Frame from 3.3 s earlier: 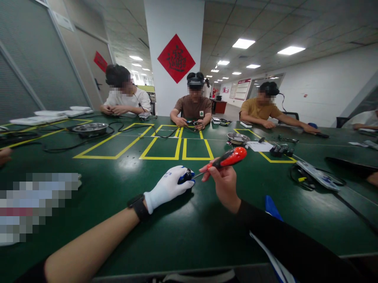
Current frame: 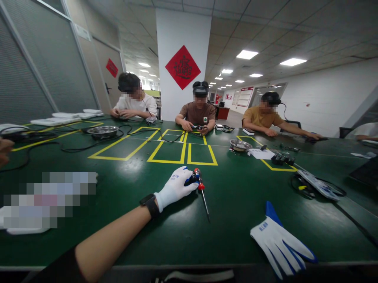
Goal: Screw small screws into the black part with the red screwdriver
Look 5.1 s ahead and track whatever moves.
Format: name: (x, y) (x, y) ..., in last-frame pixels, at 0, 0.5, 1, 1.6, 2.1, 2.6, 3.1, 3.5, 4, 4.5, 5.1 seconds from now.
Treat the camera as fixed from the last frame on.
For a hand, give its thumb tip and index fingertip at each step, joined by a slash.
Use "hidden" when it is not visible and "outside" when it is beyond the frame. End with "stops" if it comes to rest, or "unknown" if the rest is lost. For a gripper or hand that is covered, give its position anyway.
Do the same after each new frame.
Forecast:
red and black screwdriver: (200, 185) (201, 185) (211, 173) (220, 165) (219, 170) (219, 163) (220, 162) (222, 166) (234, 161) (230, 161) (222, 163)
small black part: (193, 178) (195, 178) (192, 178) (192, 178) (193, 179) (194, 178) (193, 178) (193, 178) (191, 181) (195, 180) (158, 150)
left hand: (198, 184)/(194, 181) (198, 185)/(195, 178) (198, 184)/(195, 179) (199, 185)/(194, 184) (199, 185)/(194, 184) (199, 185)/(194, 184) (199, 185)/(195, 183) (199, 185)/(195, 181) (199, 192)/(195, 173) (200, 187)/(198, 178) (168, 151)/(165, 151)

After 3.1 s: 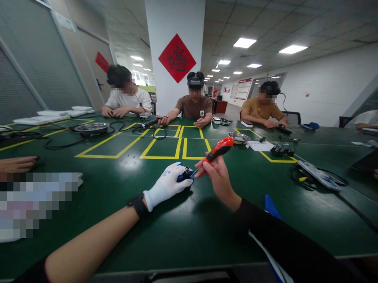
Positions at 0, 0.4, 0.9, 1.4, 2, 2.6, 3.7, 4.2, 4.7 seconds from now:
red and black screwdriver: (213, 155) (215, 159) (229, 154) (225, 154) (217, 157) (211, 159) stops
small black part: (186, 174) (187, 174) (184, 178) (189, 176) (146, 145) (127, 153) (128, 148) (114, 143) (107, 153)
left hand: (193, 182)/(189, 179) (193, 182)/(189, 177) (193, 189)/(189, 169) (195, 183)/(193, 174) (157, 146)/(156, 147) (133, 156)/(124, 156) (127, 148)/(130, 149) (122, 147)/(116, 144) (119, 154)/(113, 159)
right hand: (204, 162)/(206, 155) (203, 164)/(207, 160) (221, 154)/(223, 150) (217, 155)/(219, 150) (210, 158)/(210, 154) (203, 162)/(203, 157) stops

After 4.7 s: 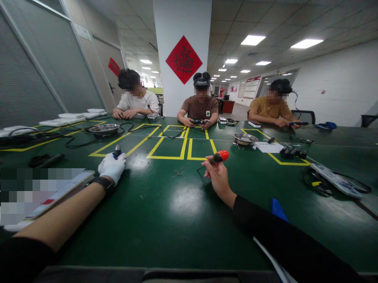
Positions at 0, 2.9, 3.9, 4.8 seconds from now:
small black part: (117, 153) (138, 137) (193, 179) (193, 182)
left hand: (128, 154)/(123, 158) (152, 141)/(149, 141) (202, 190)/(204, 167) (176, 166)/(174, 162)

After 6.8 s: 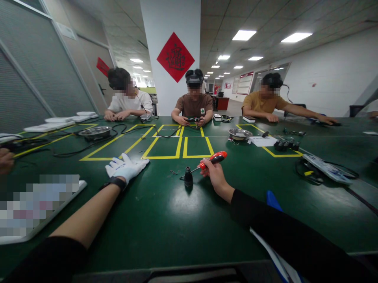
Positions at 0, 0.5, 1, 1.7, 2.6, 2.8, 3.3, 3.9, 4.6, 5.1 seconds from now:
red and black screwdriver: (209, 162) (208, 160) (208, 161) (204, 164) (200, 166) (201, 165) (208, 162) (208, 162) (198, 179) (193, 184)
left hand: (147, 161)/(123, 157) (148, 148)/(137, 148) (127, 137)/(129, 131) (167, 151)/(170, 168) (172, 157)/(167, 166) (172, 157)/(170, 162) (179, 174)/(180, 161) (178, 171)/(182, 168) (176, 159)/(178, 158) (178, 161)/(184, 160)
right hand: (204, 159)/(201, 163) (203, 158)/(201, 162) (205, 157)/(202, 162) (203, 160)/(202, 162) (198, 163)/(197, 163) (200, 162)/(198, 162) (208, 158)/(206, 159) (209, 158)/(206, 158) (200, 176)/(192, 177) (191, 172)/(190, 170)

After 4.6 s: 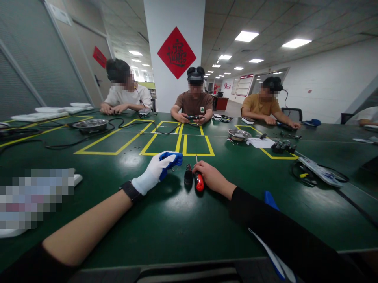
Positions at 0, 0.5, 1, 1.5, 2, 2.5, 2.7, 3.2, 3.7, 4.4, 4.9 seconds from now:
red and black screwdriver: (199, 177) (197, 181) (197, 181) (197, 181) (197, 181) (197, 181) (197, 181) (197, 181) (197, 181) (204, 182) (216, 155)
left hand: (178, 156)/(180, 155) (181, 158)/(186, 157) (189, 167)/(193, 161) (188, 171)/(188, 151) (192, 184)/(196, 163) (193, 183)/(196, 169) (194, 183)/(196, 169) (194, 183)/(196, 169) (194, 183)/(198, 169) (193, 181)/(195, 173) (194, 182)/(193, 177)
right hand: (200, 174)/(192, 175) (194, 170)/(192, 167) (194, 174)/(191, 171) (196, 171)/(195, 171) (192, 179)/(192, 180) (193, 180)/(195, 181) (193, 179)/(195, 181) (193, 179)/(193, 180) (202, 164)/(198, 168) (205, 177)/(199, 179) (210, 159)/(208, 158)

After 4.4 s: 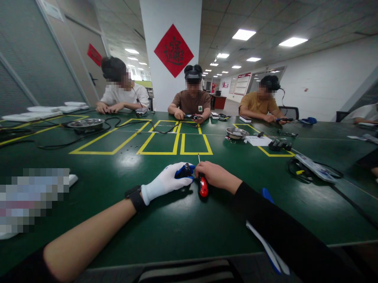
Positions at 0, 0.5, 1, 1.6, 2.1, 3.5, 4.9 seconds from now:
red and black screwdriver: (202, 180) (213, 152) (208, 161) (207, 156) (206, 153) (208, 153) (207, 147)
left hand: (192, 179)/(194, 172) (192, 181)/(192, 175) (193, 180)/(190, 177) (193, 178)/(190, 178) (191, 177)/(190, 179) (193, 178)/(192, 174) (194, 177)/(193, 175)
right hand: (204, 175)/(197, 178) (208, 157)/(206, 156) (200, 168)/(198, 165) (198, 165)/(199, 157) (199, 160)/(205, 154) (200, 161)/(204, 154) (206, 156)/(203, 150)

